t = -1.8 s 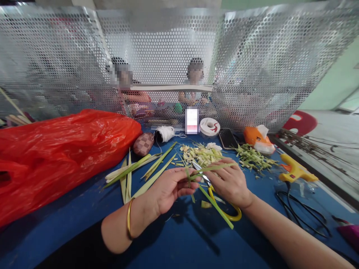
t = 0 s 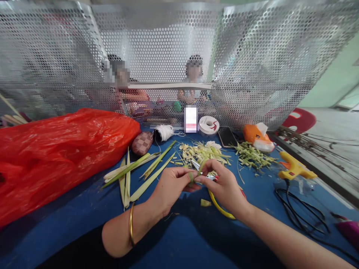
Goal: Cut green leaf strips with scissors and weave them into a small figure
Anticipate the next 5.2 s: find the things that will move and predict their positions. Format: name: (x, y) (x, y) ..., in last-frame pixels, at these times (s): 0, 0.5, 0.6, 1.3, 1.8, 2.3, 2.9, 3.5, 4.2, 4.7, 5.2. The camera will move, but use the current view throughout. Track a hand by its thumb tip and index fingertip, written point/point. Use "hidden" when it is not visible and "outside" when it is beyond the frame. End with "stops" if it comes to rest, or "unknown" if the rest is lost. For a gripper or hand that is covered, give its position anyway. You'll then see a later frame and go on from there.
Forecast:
left hand: (199, 172)/(202, 175) (196, 175)/(201, 173) (196, 174)/(200, 173) (201, 180)/(203, 173) (196, 173)/(197, 167) (197, 175)/(199, 173) (195, 177)/(190, 170) (196, 178)/(191, 174) (197, 179)/(191, 176) (198, 179)/(193, 177) (199, 178)/(196, 175)
right hand: (197, 175)/(202, 175) (196, 177)/(198, 176) (196, 176)/(199, 176) (196, 175)/(199, 175) (205, 172)/(201, 172) (204, 166)/(203, 172) (202, 175)/(209, 185) (205, 182)/(210, 189) (204, 182)/(210, 190) (196, 175)/(201, 180) (197, 172)/(204, 173)

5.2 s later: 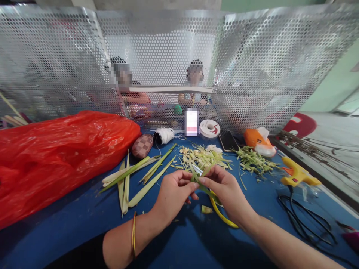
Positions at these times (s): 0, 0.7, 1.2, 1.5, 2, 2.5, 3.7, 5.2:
partly woven green leaf strips: (197, 180) (205, 188) (211, 203) (211, 207) (188, 174) (186, 173) (191, 175) (202, 192)
left hand: (200, 183)/(197, 181) (205, 191)/(202, 188) (215, 214)/(216, 209) (217, 201)/(226, 214) (191, 169)/(192, 174) (194, 172)/(191, 173) (200, 181)/(197, 178) (208, 192)/(202, 193)
right hand: (198, 178)/(206, 179) (202, 176)/(199, 179) (201, 175)/(207, 179) (198, 178)/(204, 182) (200, 170)/(201, 185) (201, 179)/(206, 191) (188, 194)/(197, 208) (208, 165)/(215, 180)

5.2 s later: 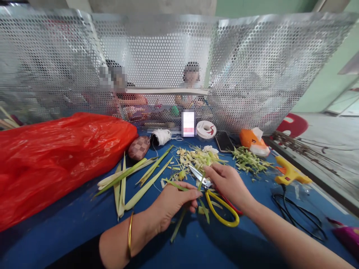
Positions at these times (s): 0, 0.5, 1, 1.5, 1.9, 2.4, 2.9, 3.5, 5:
partly woven green leaf strips: (198, 193) (187, 196) (191, 199) (190, 175) (190, 178) (193, 182) (201, 193) (202, 192) (191, 176)
left hand: (204, 192)/(198, 194) (195, 213)/(198, 220) (204, 221)/(206, 229) (195, 174)/(195, 180) (197, 179)/(195, 180) (200, 184)/(198, 186) (208, 196)/(204, 206) (208, 197)/(204, 211) (197, 180)/(196, 174)
right hand: (203, 166)/(210, 181) (189, 196)/(187, 198) (196, 195)/(197, 203) (202, 178)/(202, 183) (196, 185)/(201, 191) (201, 179)/(203, 185) (200, 177)/(208, 187) (200, 178)/(201, 181) (191, 188)/(194, 199)

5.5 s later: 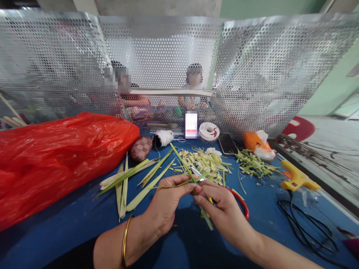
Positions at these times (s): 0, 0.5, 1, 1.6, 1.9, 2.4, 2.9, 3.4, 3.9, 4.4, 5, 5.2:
partly woven green leaf strips: (192, 179) (192, 180) (194, 178) (194, 179) (193, 181) (193, 182) (200, 191) (199, 191) (203, 195) (203, 202) (202, 193) (204, 194)
left hand: (201, 185)/(200, 180) (197, 183)/(197, 178) (199, 182)/(198, 176) (199, 182)/(197, 181) (196, 181)/(196, 181) (194, 177)/(194, 184) (204, 194)/(200, 199) (204, 193)/(199, 202) (207, 203)/(203, 219) (205, 215)/(201, 230) (209, 191)/(208, 201) (211, 195)/(210, 205)
right hand: (195, 193)/(204, 209) (195, 196)/(204, 211) (196, 192)/(201, 206) (199, 187)/(204, 201) (199, 190)/(205, 204) (197, 190)/(204, 203) (201, 180)/(206, 189) (208, 175)/(217, 188) (205, 189)/(208, 201) (204, 194)/(206, 207) (203, 176)/(207, 188) (202, 179)/(209, 193)

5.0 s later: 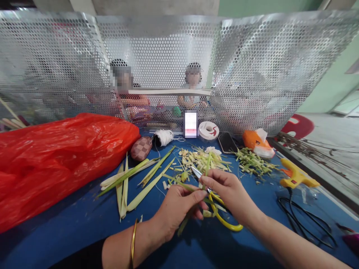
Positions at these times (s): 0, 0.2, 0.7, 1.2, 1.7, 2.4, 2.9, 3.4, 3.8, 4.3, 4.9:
partly woven green leaf strips: (202, 192) (204, 192) (198, 191) (188, 175) (190, 178) (199, 179) (208, 173) (192, 174) (189, 177) (206, 209) (187, 190)
left hand: (209, 190)/(208, 200) (211, 194)/(210, 203) (205, 188)/(207, 194) (195, 175)/(195, 171) (195, 180)/(196, 179) (192, 171)/(201, 178) (167, 159)/(204, 173) (195, 177)/(197, 175) (192, 176)/(194, 178) (212, 222)/(215, 235) (193, 180)/(195, 184)
right hand: (202, 175)/(206, 186) (202, 178)/(209, 191) (205, 173)/(203, 178) (190, 198)/(195, 207) (192, 204)/(200, 217) (199, 181)/(202, 179) (208, 173)/(211, 171) (196, 188)/(199, 179) (196, 196)/(208, 211) (199, 192)/(199, 194) (190, 218)/(186, 212)

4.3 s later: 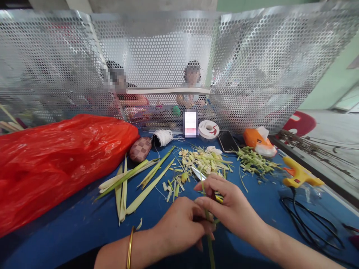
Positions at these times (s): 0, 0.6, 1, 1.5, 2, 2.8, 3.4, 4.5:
partly woven green leaf strips: (208, 212) (187, 191) (184, 186) (192, 195) (191, 194) (190, 190) stops
left hand: (213, 225)/(217, 239) (194, 181)/(196, 186) (191, 179)/(193, 179) (205, 191)/(202, 196) (199, 186)/(199, 189) (198, 182)/(199, 185) (198, 183)/(201, 185) (201, 184)/(202, 190)
right hand: (199, 195)/(200, 196) (191, 221)/(187, 214) (193, 218)/(186, 211) (189, 222)/(184, 216) (196, 204)/(192, 208) (201, 196)/(196, 199) (205, 182)/(203, 184) (204, 190)/(197, 192)

